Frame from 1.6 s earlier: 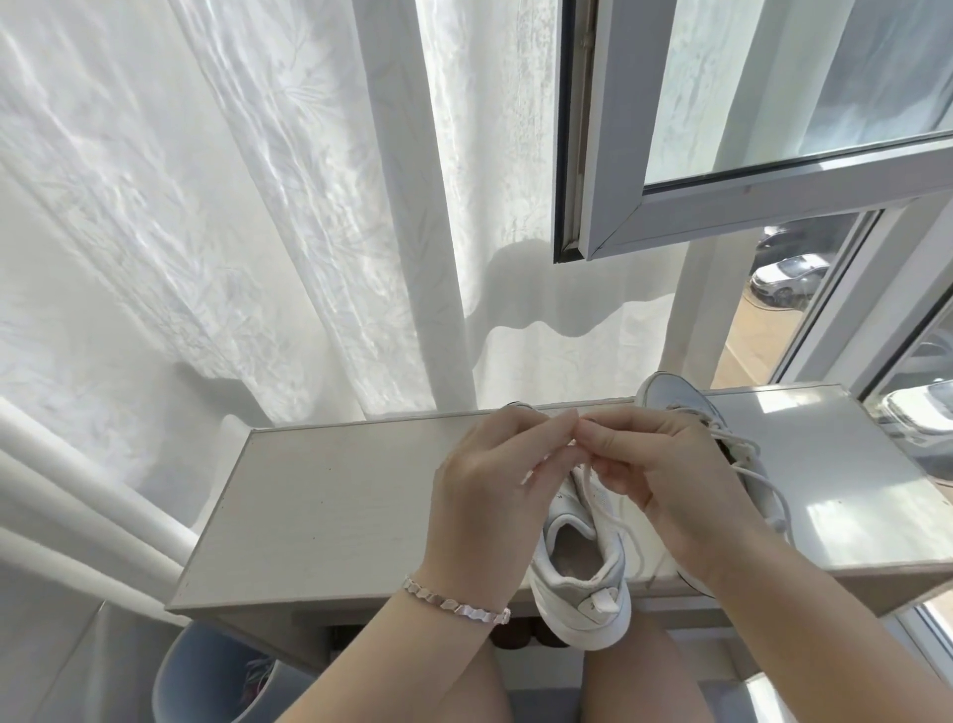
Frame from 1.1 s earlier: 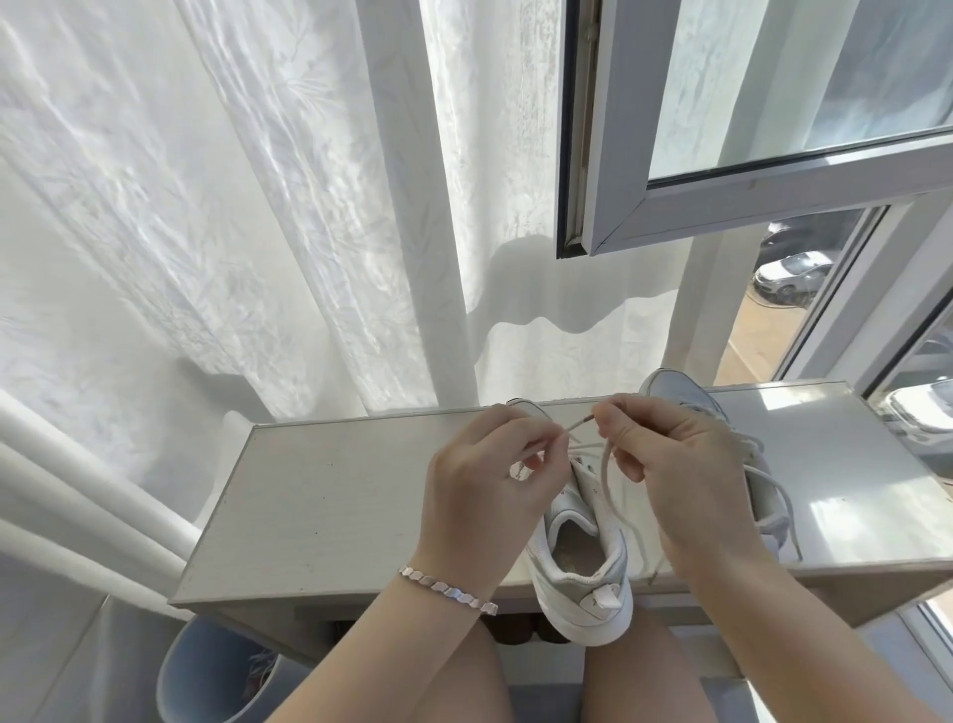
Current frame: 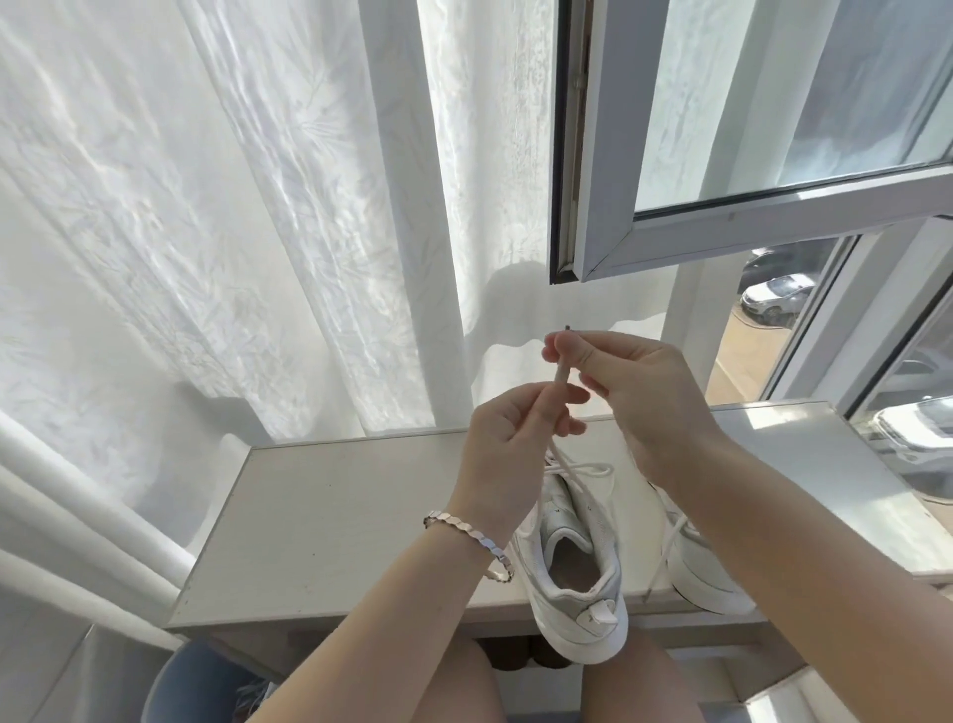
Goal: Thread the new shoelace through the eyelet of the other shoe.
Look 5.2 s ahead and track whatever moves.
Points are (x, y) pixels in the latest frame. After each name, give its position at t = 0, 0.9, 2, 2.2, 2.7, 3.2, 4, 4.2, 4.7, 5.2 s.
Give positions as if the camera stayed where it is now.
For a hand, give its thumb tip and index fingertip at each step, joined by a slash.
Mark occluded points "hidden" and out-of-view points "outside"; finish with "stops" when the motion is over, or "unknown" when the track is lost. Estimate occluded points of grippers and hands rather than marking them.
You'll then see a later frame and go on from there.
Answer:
white sneaker: (567, 549) (567, 549) (567, 549) (567, 549) (562, 531) (539, 535) (540, 536) (530, 518) stops
white shoelace: (557, 432) (553, 411) (531, 351) (528, 349) (540, 399) (574, 385) (569, 377) (558, 354) (514, 432) (574, 447)
left hand: (562, 382)/(591, 400) (542, 296)/(570, 324) (498, 230)/(525, 249) (497, 237)/(520, 256) (568, 463)/(550, 444) (564, 443)/(567, 455) (578, 476)/(547, 437) (563, 433)/(553, 403) (381, 442)/(391, 439) (595, 402)/(583, 371)
right hand: (548, 335)/(542, 344) (532, 353)/(510, 363) (540, 411)/(526, 444) (534, 416)/(517, 441) (542, 344)/(526, 356) (579, 308)/(567, 320) (573, 279)/(555, 293) (568, 258)/(546, 271) (615, 293)/(595, 304) (573, 323)/(554, 339)

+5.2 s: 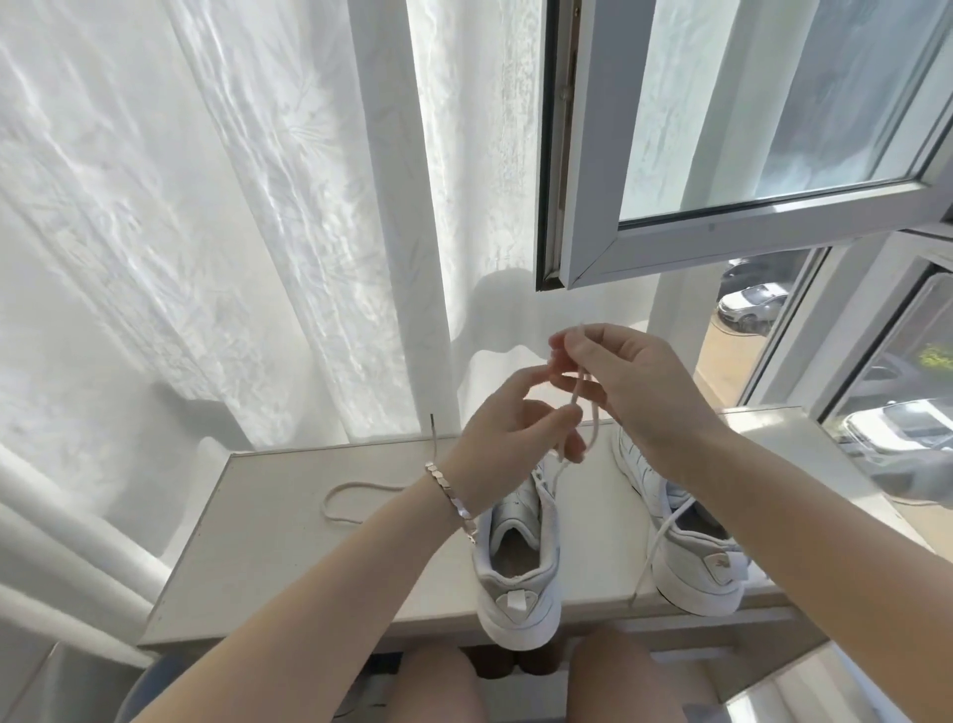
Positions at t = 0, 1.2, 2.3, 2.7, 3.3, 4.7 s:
white sneaker: (517, 537) (517, 537) (464, 539) (458, 537) stops
white shoelace: (563, 455) (554, 390) (512, 471) (508, 473) (495, 473) (489, 472)
left hand: (583, 410)/(570, 379) (511, 346)/(513, 363) (489, 513)/(494, 483) (505, 495)/(506, 468) stops
right hand: (562, 331)/(542, 347) (678, 386)/(670, 423) (588, 455)/(570, 461) (536, 486)/(540, 469) (514, 472)/(516, 463) (506, 482)/(515, 471)

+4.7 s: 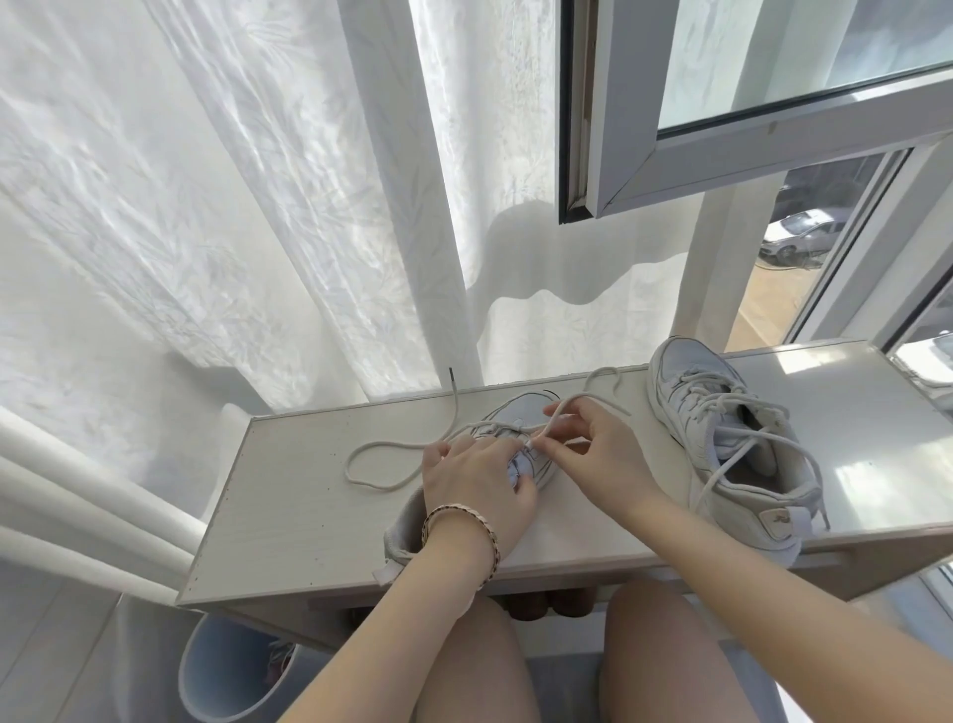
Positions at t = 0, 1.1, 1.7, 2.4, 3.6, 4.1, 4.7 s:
white sneaker: (476, 495) (485, 505) (512, 521) stops
white shoelace: (514, 428) (515, 434) (540, 440) (516, 417) stops
left hand: (526, 453)/(529, 428) (519, 459)/(530, 448) (526, 420)/(516, 431) (502, 422)/(498, 429) stops
right hand: (533, 438)/(542, 426) (526, 445)/(519, 437) (591, 450)/(592, 461) (523, 438)/(536, 466) (506, 415)/(539, 450) (530, 417)/(538, 444) (545, 419)/(558, 457)

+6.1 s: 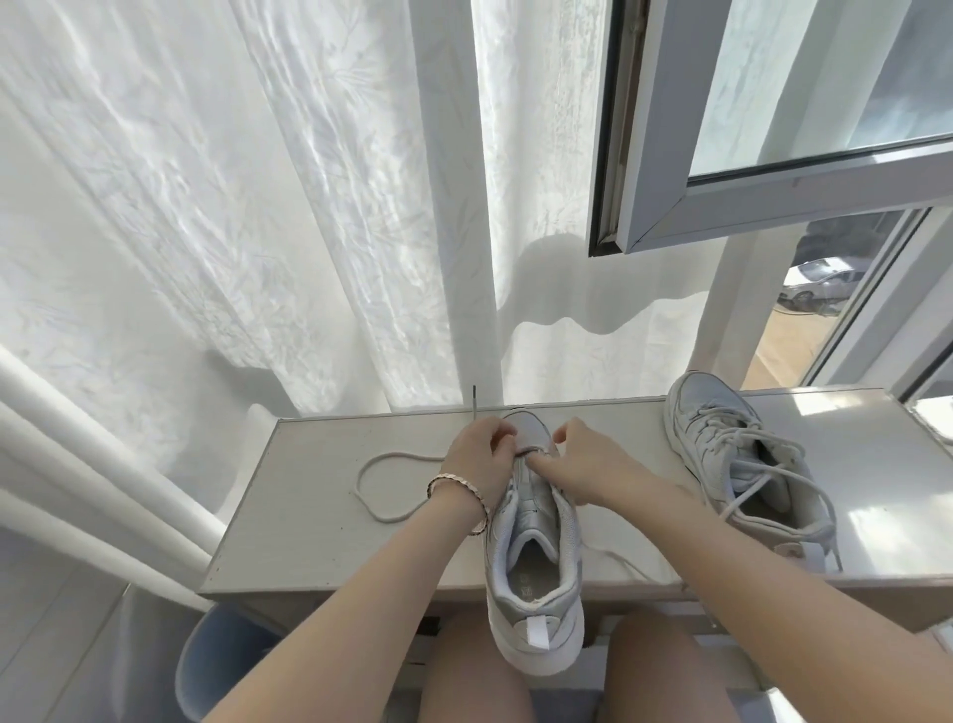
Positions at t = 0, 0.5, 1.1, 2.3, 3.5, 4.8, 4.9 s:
white sneaker: (533, 537) (564, 529) (587, 535) (587, 535) (605, 554) stops
white shoelace: (527, 452) (502, 454) (469, 385) (517, 464) stops
left hand: (509, 435)/(517, 435) (469, 454)/(457, 492) (423, 346)/(430, 346) (508, 442)/(517, 444) (534, 471)/(538, 467) stops
right hand: (525, 448)/(549, 449) (591, 452)/(584, 456) (442, 473)/(432, 507) (543, 430)/(572, 463) (551, 479)/(562, 492) (557, 475)/(552, 482) (555, 477)/(552, 484)

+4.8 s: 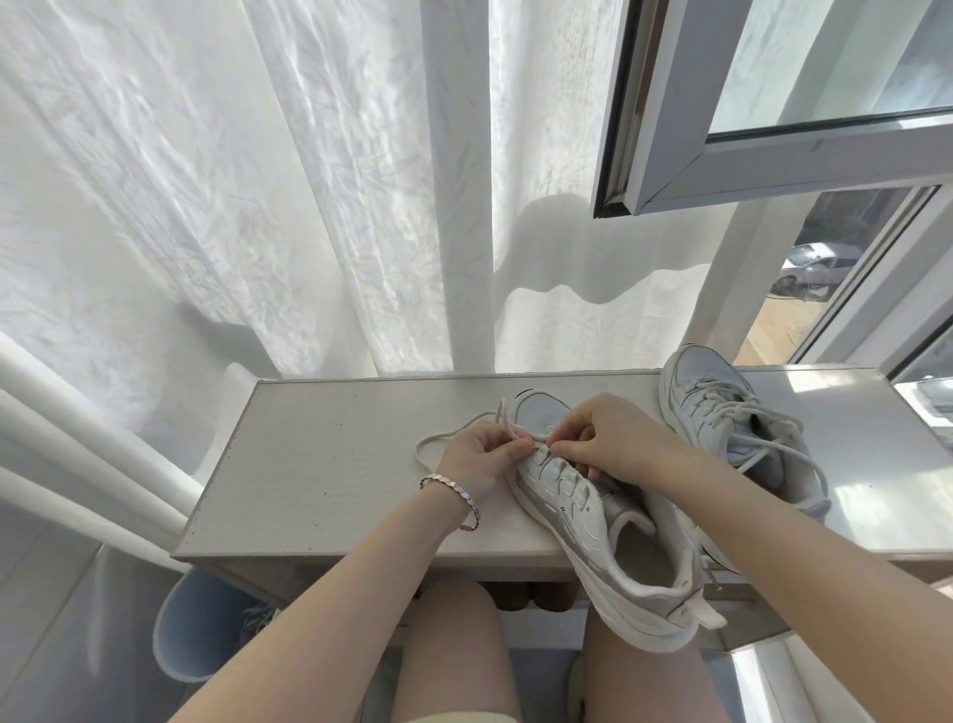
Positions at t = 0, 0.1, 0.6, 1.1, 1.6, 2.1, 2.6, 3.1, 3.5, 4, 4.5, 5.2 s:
white sneaker: (603, 522) (603, 520) (603, 523) (608, 526) (612, 525) (616, 527) (619, 528) (618, 529) (620, 520) (631, 534) (596, 502) (597, 501)
white shoelace: (506, 429) (506, 428) (519, 424) (529, 428) (538, 435) (526, 438) (499, 422) (492, 424) (495, 422) (503, 419) (534, 412) (549, 410)
left hand: (530, 444)/(533, 442) (530, 443)/(536, 442) (535, 445)/(541, 438) (531, 438)/(534, 445) (537, 451)/(547, 440) (541, 448)/(536, 447) (533, 457)/(541, 445) (548, 460)/(539, 432) (538, 458)/(538, 428) (633, 542)/(544, 427) (589, 492)/(535, 402) (588, 488)/(548, 406)
right hand: (550, 444)/(545, 451) (548, 446)/(545, 453) (545, 441)/(534, 445) (548, 445)/(541, 450) (545, 449)/(544, 445) (553, 452)/(540, 449) (550, 459)/(568, 437) (554, 452)/(567, 450) (577, 424)/(587, 438) (560, 449)/(586, 451) (593, 401)/(598, 422) (565, 403)/(582, 414)

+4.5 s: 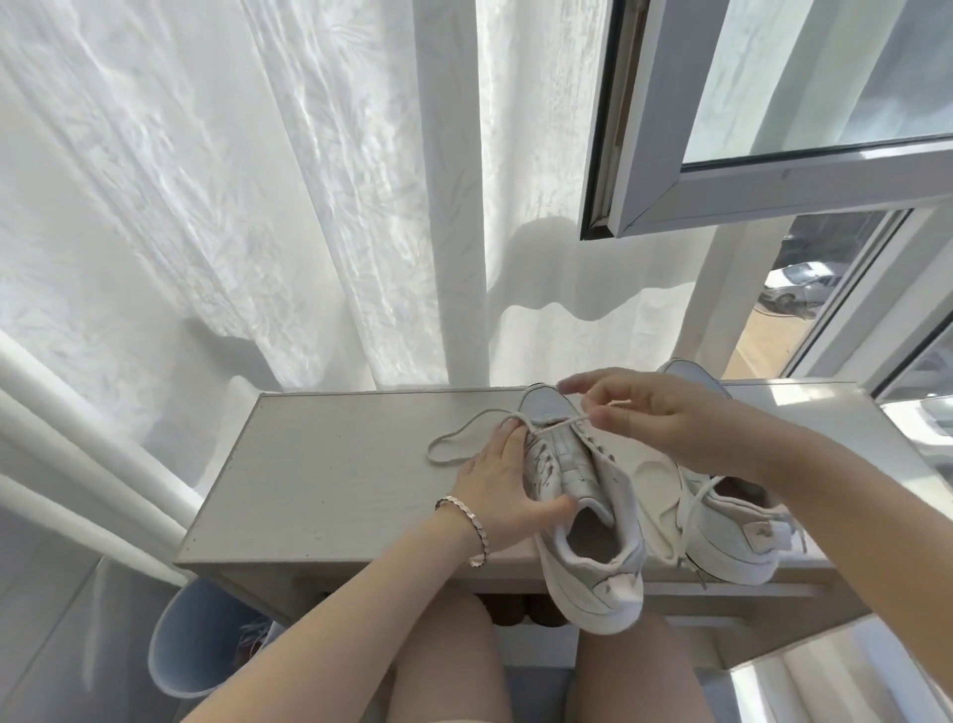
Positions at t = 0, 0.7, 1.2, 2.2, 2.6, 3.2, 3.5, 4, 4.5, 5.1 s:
white sneaker: (581, 507) (581, 506) (581, 507) (577, 508) (565, 505) (516, 509) (516, 509) (516, 509) (516, 509) (507, 508)
white shoelace: (521, 420) (539, 421) (557, 426) (574, 446) (589, 453) (562, 382) (548, 400) (569, 407) (561, 414) (566, 432)
left hand: (576, 498)/(527, 414) (575, 495)/(539, 418) (572, 493)/(545, 420) (568, 500)/(544, 424) (536, 482)/(516, 493) (546, 379)/(558, 402) (456, 356)/(460, 380) (561, 383)/(568, 416) (564, 416)/(545, 402) (553, 479)/(527, 469)
right hand: (576, 410)/(581, 430) (554, 414)/(572, 425) (560, 422)/(550, 470) (581, 436)/(597, 469) (567, 389)/(557, 434) (562, 372)/(570, 412) (629, 435)/(630, 464) (588, 351)/(572, 364) (549, 412)/(535, 428) (555, 433)/(556, 420)

